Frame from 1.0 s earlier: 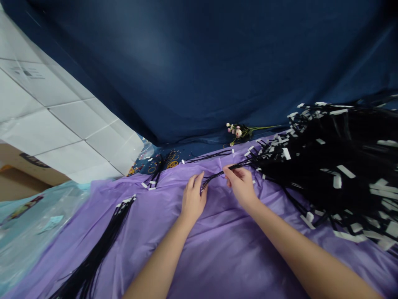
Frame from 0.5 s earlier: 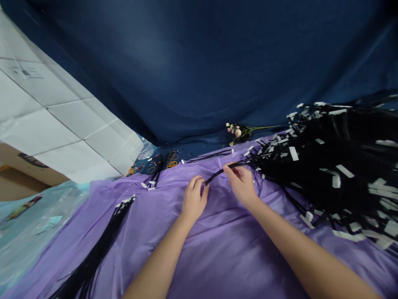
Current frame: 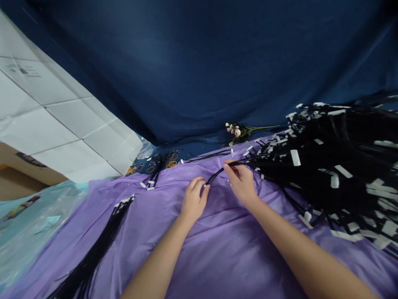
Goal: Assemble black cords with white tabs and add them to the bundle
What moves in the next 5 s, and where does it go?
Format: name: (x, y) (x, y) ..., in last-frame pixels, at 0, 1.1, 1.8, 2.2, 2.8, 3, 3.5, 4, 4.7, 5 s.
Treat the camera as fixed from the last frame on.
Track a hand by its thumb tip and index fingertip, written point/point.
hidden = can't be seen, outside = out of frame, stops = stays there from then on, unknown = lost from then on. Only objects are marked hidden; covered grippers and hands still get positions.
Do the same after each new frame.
black cord set with white tab: (229, 165) (229, 177) (214, 178) (216, 179) (215, 180) (215, 179) (212, 176) (206, 177) (197, 177) (197, 176)
left hand: (208, 187)/(209, 184) (207, 187)/(205, 179) (211, 189)/(211, 189) (213, 194)/(211, 192) (212, 195)/(210, 197) (212, 194)/(209, 198) (209, 190)/(209, 186) (209, 186)/(209, 187) (197, 182)/(199, 188) (192, 181)/(195, 185)
right hand: (226, 166)/(224, 164) (216, 179)/(210, 165) (219, 178)/(216, 157) (217, 183)/(214, 163) (217, 187)/(214, 163) (218, 187)/(212, 165) (220, 186)/(207, 168) (218, 188)/(206, 175) (218, 191)/(207, 170) (215, 192)/(202, 181)

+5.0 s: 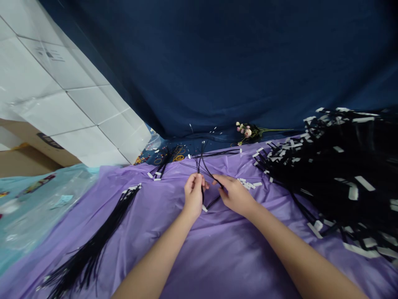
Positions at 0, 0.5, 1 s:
black cord set with white tab: (205, 171) (207, 172) (213, 192)
left hand: (201, 175)/(203, 179) (200, 174)/(202, 178) (190, 172)/(191, 175)
right hand: (223, 189)/(210, 176) (218, 182)/(213, 179) (228, 167)/(229, 169)

